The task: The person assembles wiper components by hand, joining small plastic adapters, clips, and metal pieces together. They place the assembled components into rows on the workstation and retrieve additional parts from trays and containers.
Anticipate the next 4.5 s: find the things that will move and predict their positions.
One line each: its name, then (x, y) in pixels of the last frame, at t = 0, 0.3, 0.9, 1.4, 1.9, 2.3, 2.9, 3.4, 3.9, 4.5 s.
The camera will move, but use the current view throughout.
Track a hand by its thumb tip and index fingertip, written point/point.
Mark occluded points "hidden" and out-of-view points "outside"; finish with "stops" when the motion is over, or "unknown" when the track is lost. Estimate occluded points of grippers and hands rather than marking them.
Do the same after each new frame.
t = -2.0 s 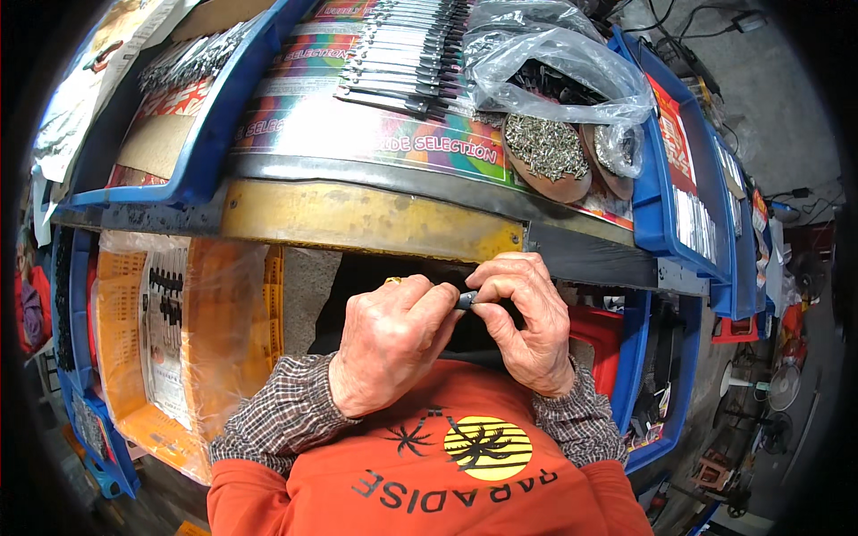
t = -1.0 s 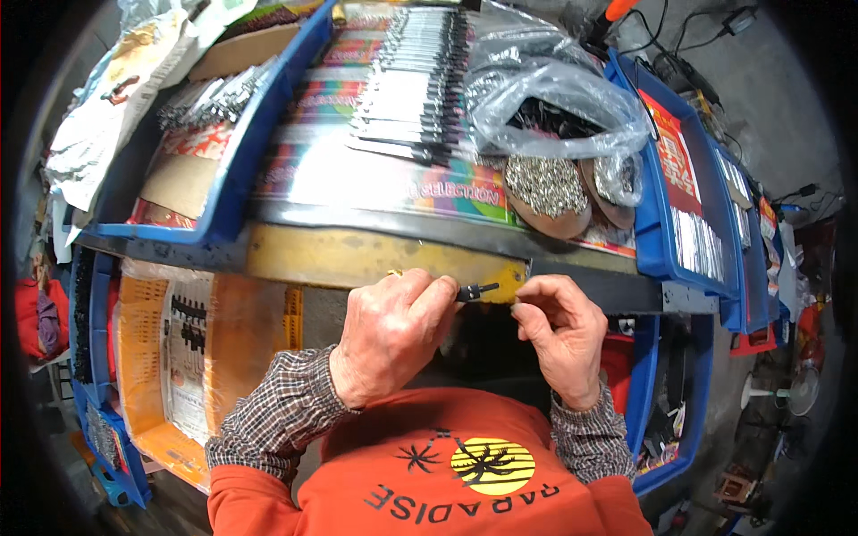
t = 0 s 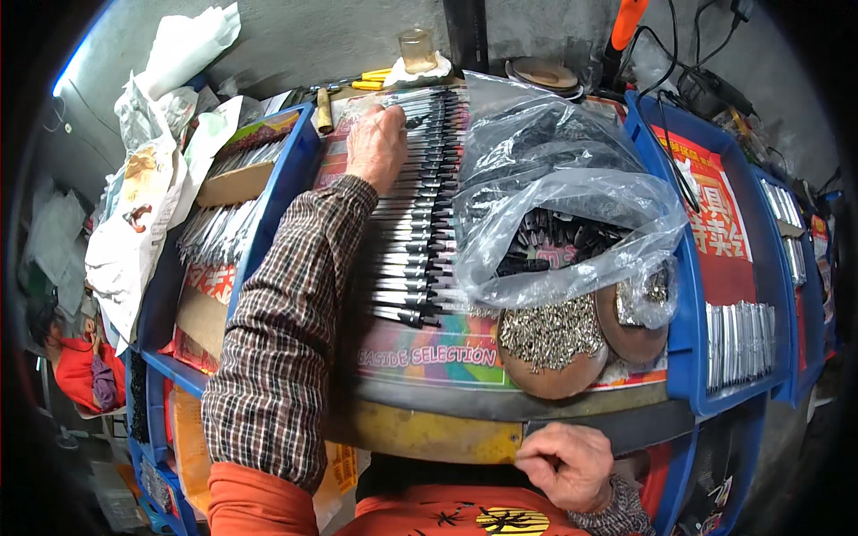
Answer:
assembled metal component with black plastic head: (410, 123) (419, 95) (433, 89) (438, 87) hidden hidden hidden hidden hidden hidden
left hand: (399, 132)/(398, 123) (409, 104)/(408, 97) (425, 98)/(427, 87) (423, 97)/(430, 85) (430, 95)/(429, 83) (433, 96)/(432, 83) (371, 123)/(365, 118) (240, 273)/(237, 271) (255, 299)/(247, 290) (236, 286)/(232, 283)
right hand: (517, 457)/(526, 453) (517, 470)/(526, 464) (516, 476)/(524, 467) (513, 479)/(524, 469) (512, 479)/(521, 471) (513, 477)/(524, 470) (525, 454)/(540, 445) (541, 419)/(548, 419) (551, 397)/(554, 401) (618, 427)/(626, 425)

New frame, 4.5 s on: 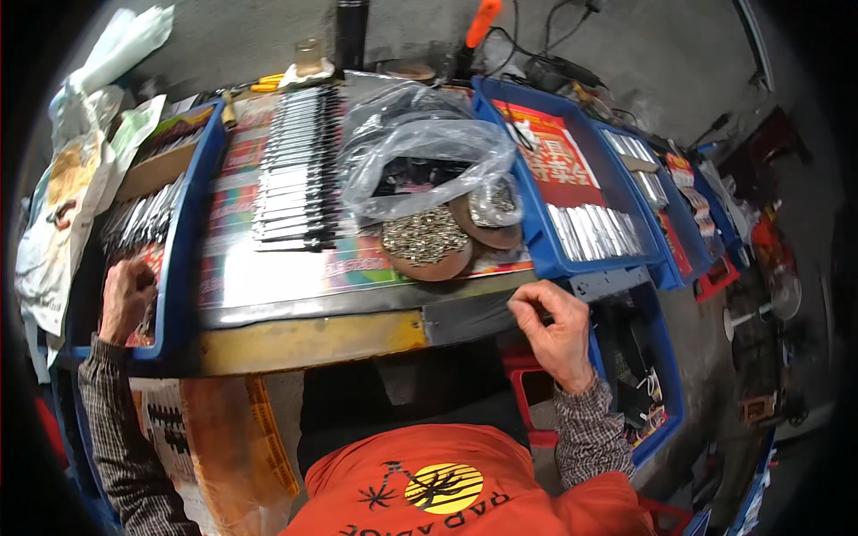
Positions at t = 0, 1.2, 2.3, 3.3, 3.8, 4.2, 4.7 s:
slim silver metal piece: hidden (161, 264) (401, 377) (409, 364) stops
slim silver metal piece: hidden (581, 213) (447, 371) (420, 382) (420, 384) (420, 384) (418, 376)
left hand: (147, 287)/(143, 285) (152, 277)/(154, 261) (403, 369)/(404, 363) (405, 372)/(406, 368) (407, 374)/(414, 373) stops
right hand: (512, 301)/(518, 297) (581, 216)/(581, 205) (438, 382)/(426, 348) (413, 392)/(404, 342) stops

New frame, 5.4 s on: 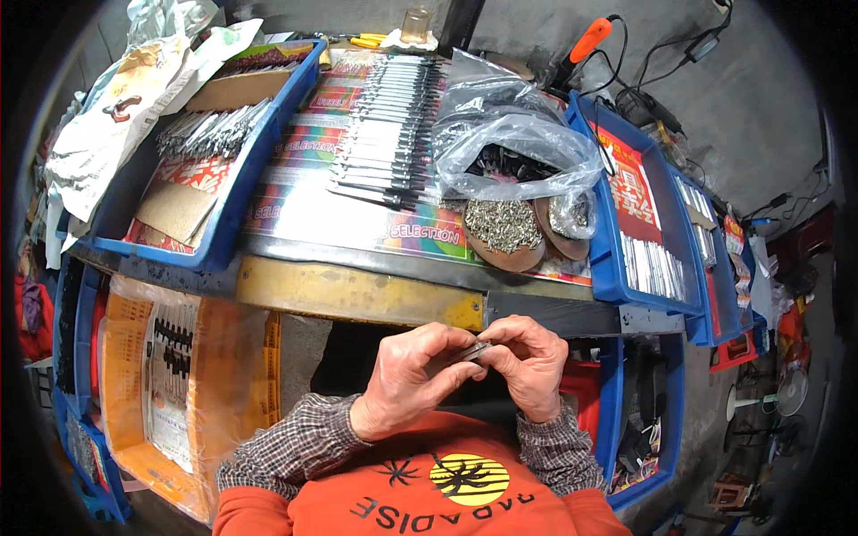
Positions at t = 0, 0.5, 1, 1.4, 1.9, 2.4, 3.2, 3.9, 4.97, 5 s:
slim silver metal piece: (472, 351) (463, 330) (445, 318) (447, 320) (447, 317) (446, 320) (466, 360) (465, 377) hidden hidden
slim silver metal piece: (476, 354) (464, 335) (446, 324) (448, 325) (448, 322) (447, 326) (464, 366) (467, 380) hidden hidden
black plastic adapter head: hidden hidden hidden hidden hidden (533, 162) (487, 353) (481, 371) (464, 401) (464, 401)
left hand: (475, 365)/(472, 350) (449, 343)/(451, 330) (428, 333)/(433, 317) (431, 334)/(434, 320) (434, 332)/(433, 319) (430, 334)/(432, 320) (447, 372)/(456, 358) (459, 385)/(465, 373) (446, 409)/(451, 395) (446, 409)/(451, 396)
right hand: (481, 352)/(480, 340) (522, 264)/(522, 257) (538, 179)/(533, 168) (533, 175)/(536, 168) (533, 166)/(535, 168) (531, 170)/(534, 163) (493, 357)/(489, 335) (488, 372)/(479, 356) (464, 405)/(461, 391) (465, 405)/(462, 392)

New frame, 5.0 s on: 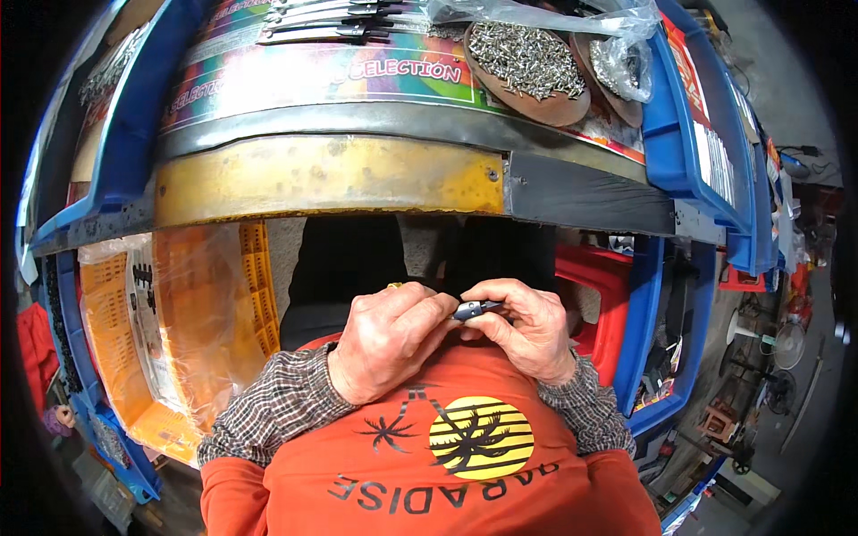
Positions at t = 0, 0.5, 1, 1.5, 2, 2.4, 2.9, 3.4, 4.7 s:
black plastic adapter head: (471, 310) (471, 318) (471, 313) (468, 311) (469, 302) (479, 271) (447, 235) (447, 240) (455, 272)
left hand: (448, 320)/(453, 304) (448, 328)/(453, 313) (449, 326)/(452, 311) (445, 321)/(451, 306) (449, 313)/(453, 296) (455, 287)/(459, 267) (418, 254)/(423, 232) (417, 259)/(421, 239) (438, 285)/(431, 276)
right hand: (471, 314)/(467, 296) (470, 323)/(463, 306) (470, 319)/(465, 303) (468, 316)/(462, 300) (469, 309)/(464, 290) (508, 269)/(514, 236) (543, 138)/(556, 98) (534, 140)/(548, 105) (466, 265)/(474, 253)

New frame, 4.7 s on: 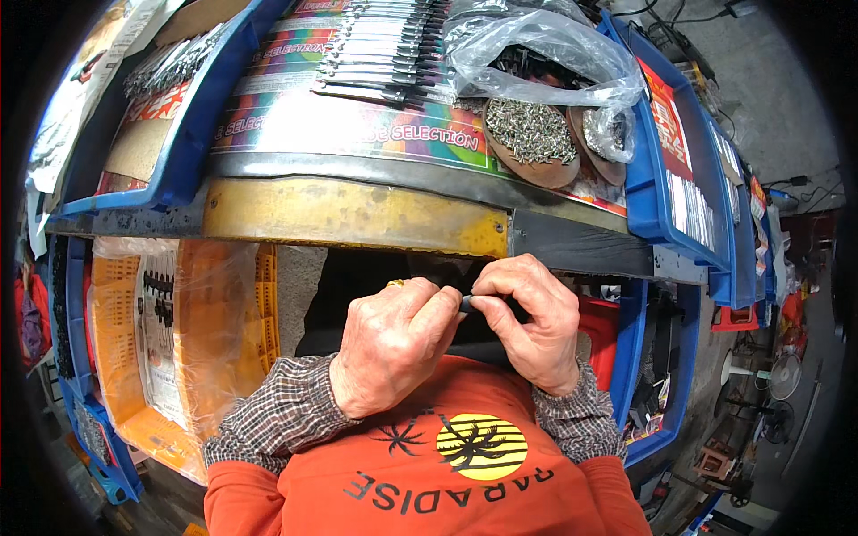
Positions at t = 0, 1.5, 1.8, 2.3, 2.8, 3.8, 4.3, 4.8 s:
black plastic adapter head: (466, 304) (471, 283) (460, 280) (463, 286) (465, 291) (467, 299) (468, 288) (428, 196)
left hand: (451, 316)/(447, 306) (443, 297)/(451, 280) (431, 296)/(440, 277) (437, 301)/(443, 285) (443, 306)/(444, 290) (448, 315)/(446, 305) (443, 298)/(446, 284) (404, 207)/(408, 193)
right hand: (476, 299)/(483, 289) (536, 198)/(547, 171) (526, 193)/(537, 166) (526, 189)/(538, 179) (523, 246)/(535, 240) (477, 307)/(485, 297) (486, 297)/(494, 279) (538, 238)/(548, 229)

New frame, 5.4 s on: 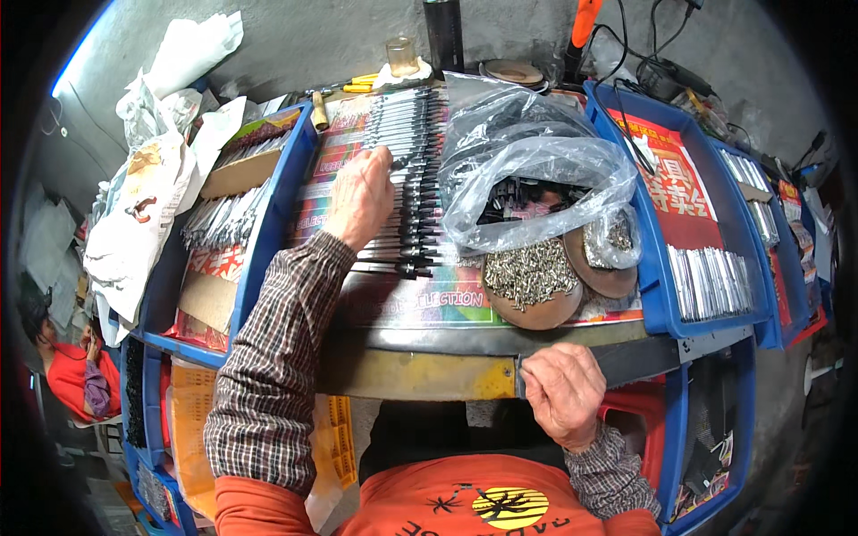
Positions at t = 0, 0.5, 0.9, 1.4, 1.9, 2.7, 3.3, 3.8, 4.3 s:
black plastic adapter head: (397, 163) (409, 108) (416, 95) (418, 93) hidden hidden hidden hidden hidden
left hand: (386, 175)/(387, 164) (396, 114)/(400, 108) (402, 106)/(408, 97) (402, 103)/(412, 94) (399, 106)/(412, 94) (267, 187)/(267, 185) (259, 273)/(255, 270) (238, 258)/(239, 257) (226, 241)/(226, 242)
right hand: (528, 371)/(532, 362) (527, 397)/(525, 381) (530, 397)/(530, 379) unknown

